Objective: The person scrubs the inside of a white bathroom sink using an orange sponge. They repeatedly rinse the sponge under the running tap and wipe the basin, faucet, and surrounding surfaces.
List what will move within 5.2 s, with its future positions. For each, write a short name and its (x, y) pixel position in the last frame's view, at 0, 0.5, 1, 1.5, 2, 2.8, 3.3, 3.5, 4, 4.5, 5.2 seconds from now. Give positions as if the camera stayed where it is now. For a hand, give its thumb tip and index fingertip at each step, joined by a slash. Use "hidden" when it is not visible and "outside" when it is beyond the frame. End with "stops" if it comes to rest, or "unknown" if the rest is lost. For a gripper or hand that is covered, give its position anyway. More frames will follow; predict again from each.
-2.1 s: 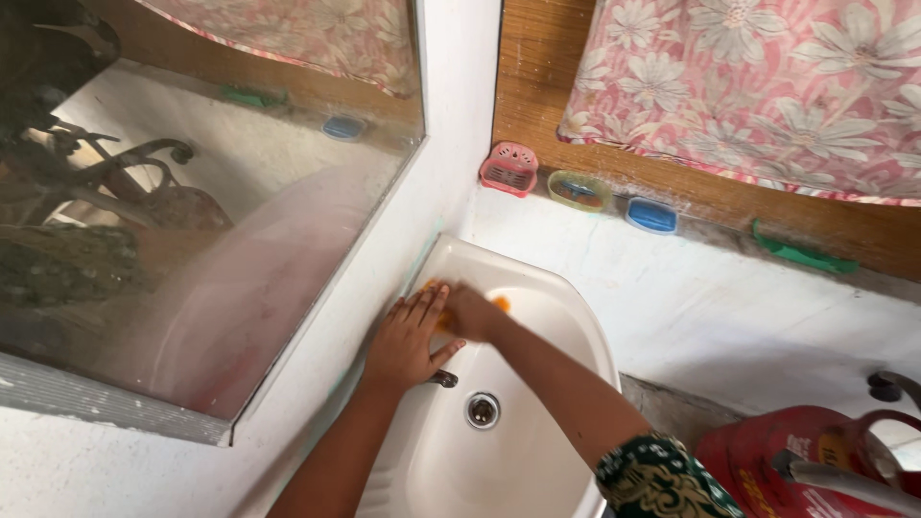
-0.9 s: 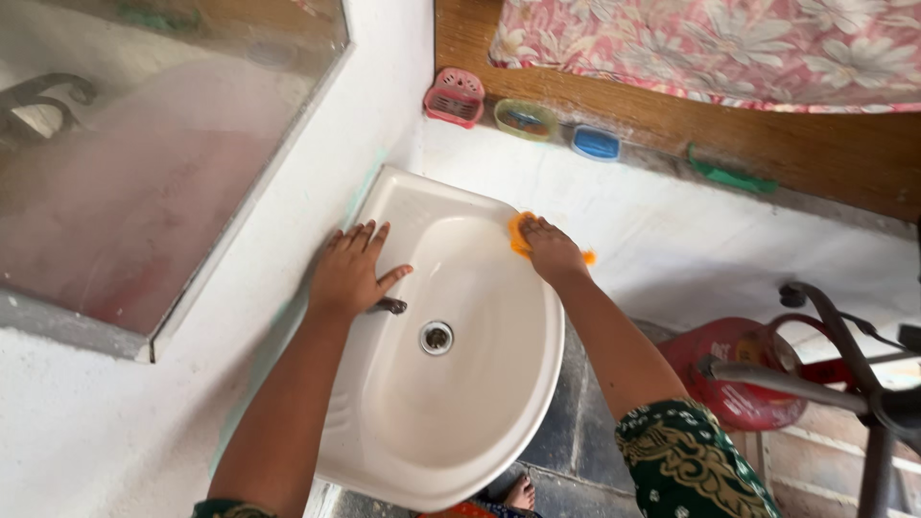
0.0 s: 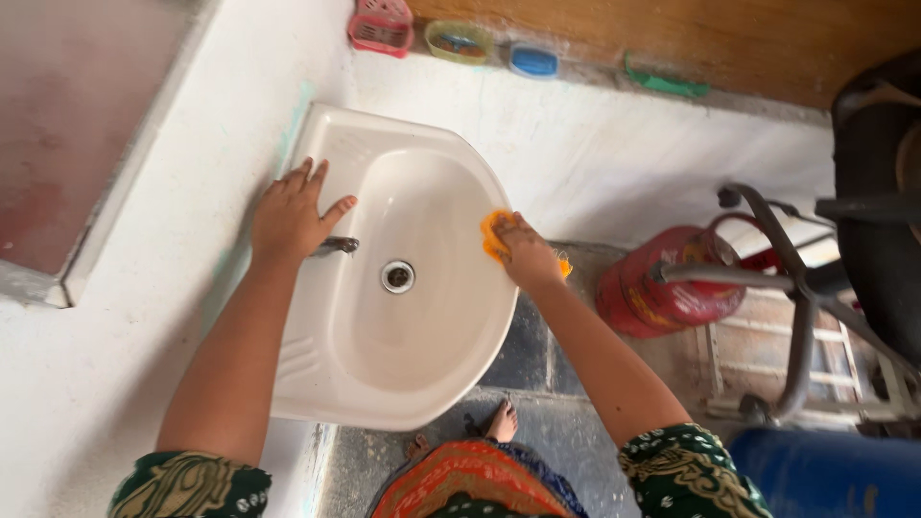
orange mesh sponge: (499, 236) (497, 239) (496, 298) (501, 265) (490, 197) (410, 152) (352, 217) (342, 177) (359, 221) (403, 154) (493, 227)
right hand: (502, 253)/(495, 225) (499, 260)/(490, 233) (498, 314)/(492, 281) (501, 281)/(500, 250) (486, 211)/(489, 182) (417, 167)/(404, 139) (341, 230)/(321, 218) (354, 188)/(325, 167) (349, 228)/(324, 212) (417, 168)/(393, 143) (499, 244)/(486, 219)

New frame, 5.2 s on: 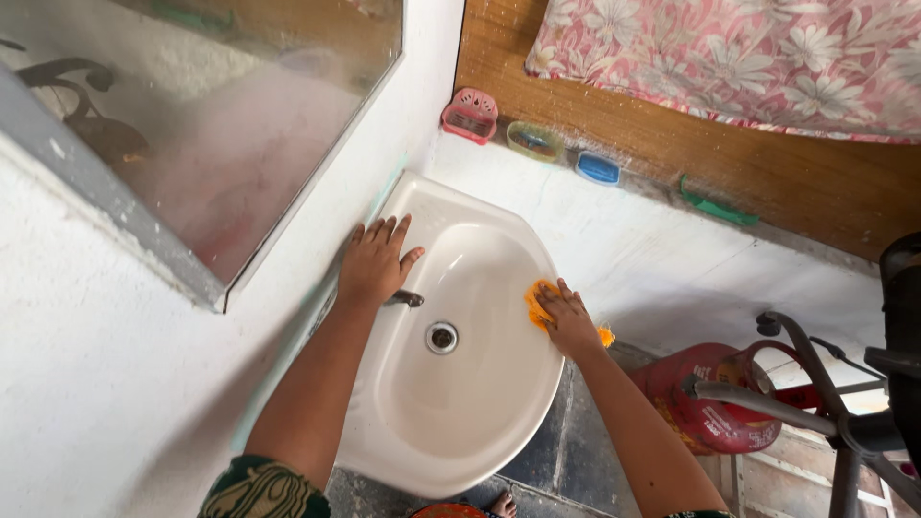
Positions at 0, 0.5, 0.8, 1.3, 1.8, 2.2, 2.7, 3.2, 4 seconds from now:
orange mesh sponge: (543, 302) (539, 317) (537, 345) (532, 377) (510, 426) (534, 371) (531, 362) (516, 361) (502, 371)
left hand: (422, 253)/(405, 218) (422, 252)/(404, 217) (423, 251)/(405, 217) (428, 260)/(403, 219) (429, 261)/(405, 222) (421, 259)/(409, 238) (450, 403)/(435, 355) (440, 394)/(418, 353) (439, 394)/(419, 357)
right hand: (545, 319)/(537, 293) (541, 337)/(532, 309) (541, 363)/(532, 335) (526, 383)/(524, 359) (515, 439)/(510, 413) (533, 386)/(533, 360) (531, 374)/(532, 353) (513, 371)/(513, 368) (476, 387)/(484, 383)

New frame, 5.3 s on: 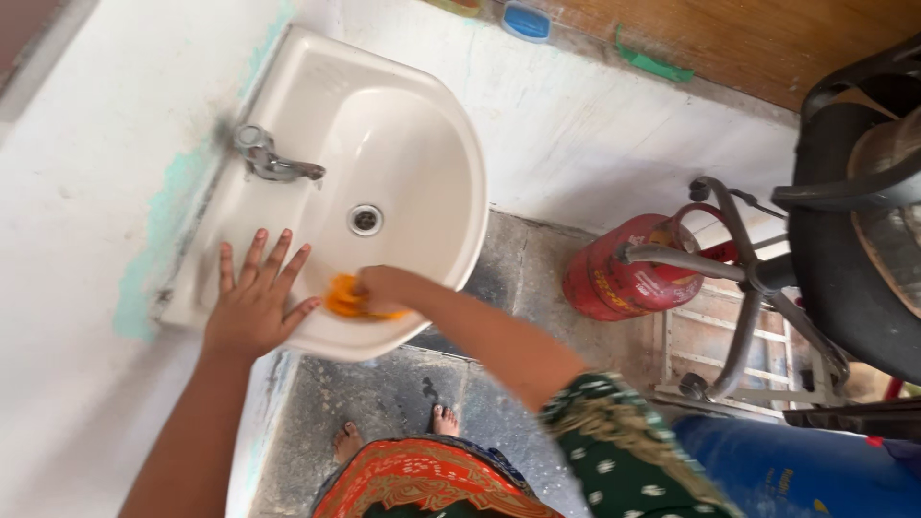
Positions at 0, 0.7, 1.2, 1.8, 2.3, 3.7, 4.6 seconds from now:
orange mesh sponge: (350, 296) (408, 244) (404, 272) (396, 238) (357, 219) (415, 167) (511, 49)
left hand: (318, 303)/(305, 247) (307, 309)/(281, 251) (313, 312)/(288, 250) (300, 254)/(292, 223) (287, 149)/(273, 158) (376, 124)/(356, 85) (462, 83)/(444, 68)
right hand: (380, 305)/(377, 296) (408, 255)/(408, 250) (426, 276)/(410, 271) (401, 239)/(388, 226) (360, 212)/(355, 202) (431, 166)/(417, 143) (493, 64)/(516, 38)

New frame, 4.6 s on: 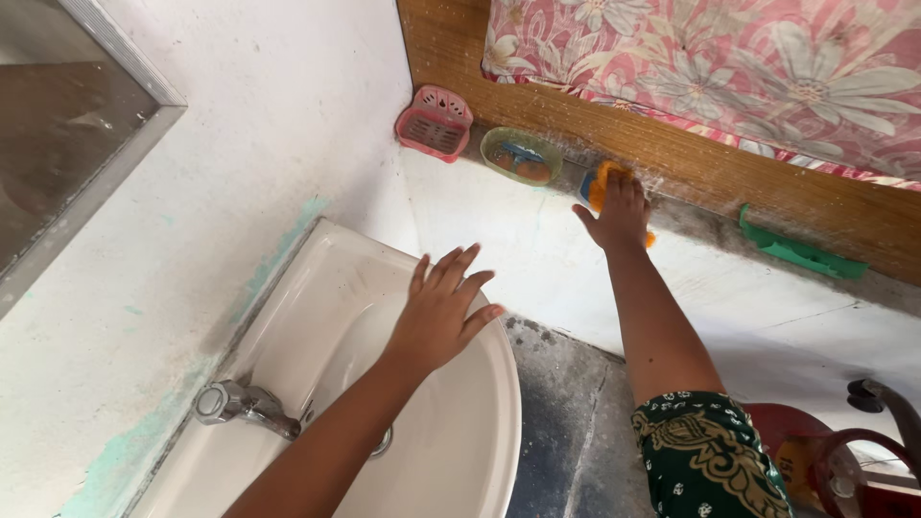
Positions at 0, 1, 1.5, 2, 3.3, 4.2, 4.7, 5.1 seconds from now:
orange mesh sponge: (607, 189) (587, 198) (578, 194) (577, 228) outside (346, 445) (345, 480) (225, 475)
chrome tap knob: (216, 401) (216, 401) hidden hidden (245, 389) (266, 364) (197, 444) (197, 444)
left hand: (501, 311)/(488, 273) (571, 291)/(547, 228) (573, 297)/(551, 233) (552, 313)/(520, 237) (270, 412)/(265, 365) (289, 360)/(276, 353) (221, 470)/(210, 429) outside
right hand: (581, 206)/(616, 175) (591, 213)/(587, 194) (579, 214)/(581, 191) (565, 246)/(587, 219) outside/(410, 498) (343, 425)/(340, 421) (352, 501)/(358, 465) (249, 491)/(229, 468)

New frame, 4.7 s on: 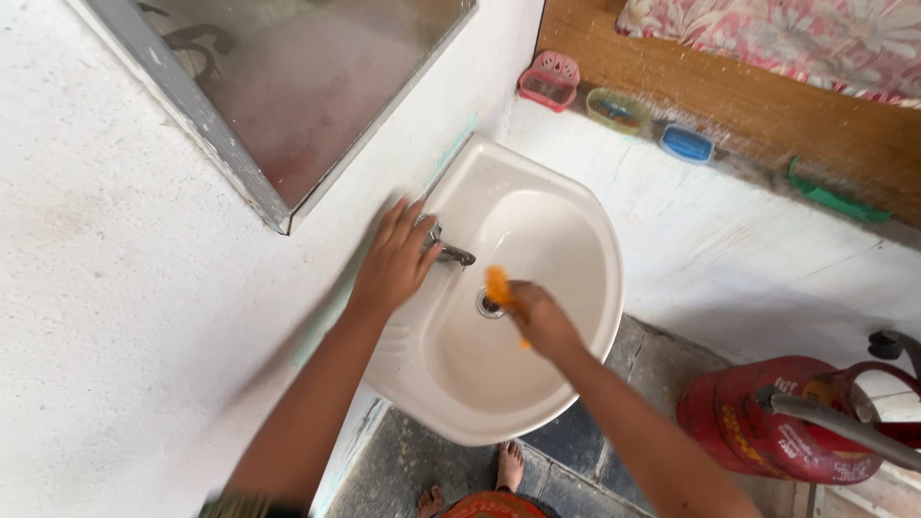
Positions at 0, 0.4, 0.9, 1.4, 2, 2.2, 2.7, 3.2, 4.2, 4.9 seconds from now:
orange mesh sponge: (499, 291) (398, 285) (395, 320) (391, 338) (427, 363) (407, 364) (499, 398) (522, 390) (549, 357) (468, 323)
left hand: (437, 246)/(431, 218) (397, 360)/(376, 308) (397, 370)/(372, 309) (390, 355)/(360, 300) (380, 352)/(358, 300) (398, 347)/(387, 300) (470, 360)/(458, 310) (467, 356)/(456, 311) (461, 350)/(455, 311) (456, 351)/(455, 313)
right hand: (506, 304)/(508, 283) (415, 299)/(401, 281) (416, 335)/(401, 318) (410, 357)/(396, 339) (438, 384)/(428, 362) (422, 393)/(413, 374) (509, 418)/(505, 425) (541, 415)/(530, 396) (534, 352)/(539, 351) (474, 342)/(473, 335)

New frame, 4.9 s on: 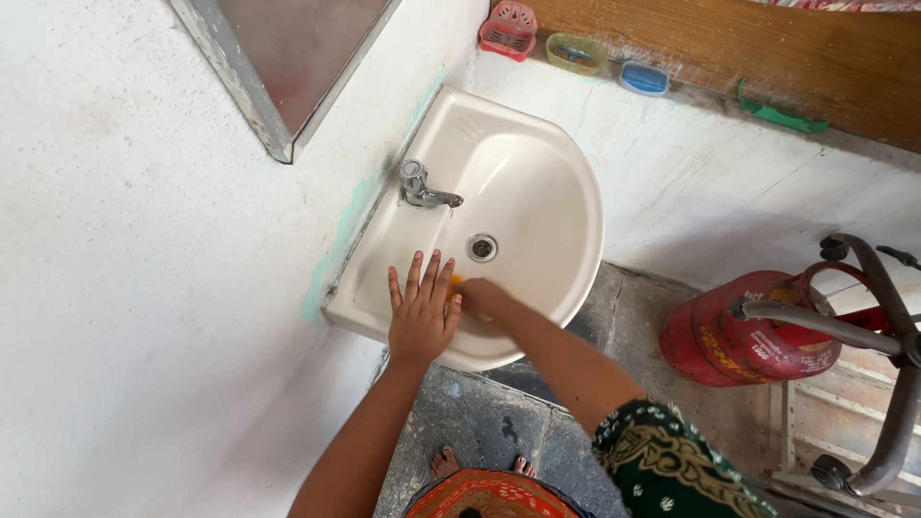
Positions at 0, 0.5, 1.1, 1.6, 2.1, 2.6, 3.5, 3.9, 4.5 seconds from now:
orange mesh sponge: (458, 286) (530, 297) (520, 323) (553, 292) (583, 229) (567, 158) (446, 135) (437, 143) (455, 133)
left hand: (456, 296)/(449, 260) (458, 295)/(449, 260) (458, 293)/(441, 258) (464, 293)/(441, 254) (463, 295)/(432, 252) (435, 156)/(431, 125) (427, 159)/(436, 130) stops
right hand: (467, 303)/(464, 298) (551, 324)/(548, 298) (531, 345)/(520, 333) (563, 309)/(556, 296) (586, 249)/(583, 233) (572, 174)/(564, 162) (458, 149)/(453, 148) (454, 155)/(445, 150) (461, 136)/(460, 140)

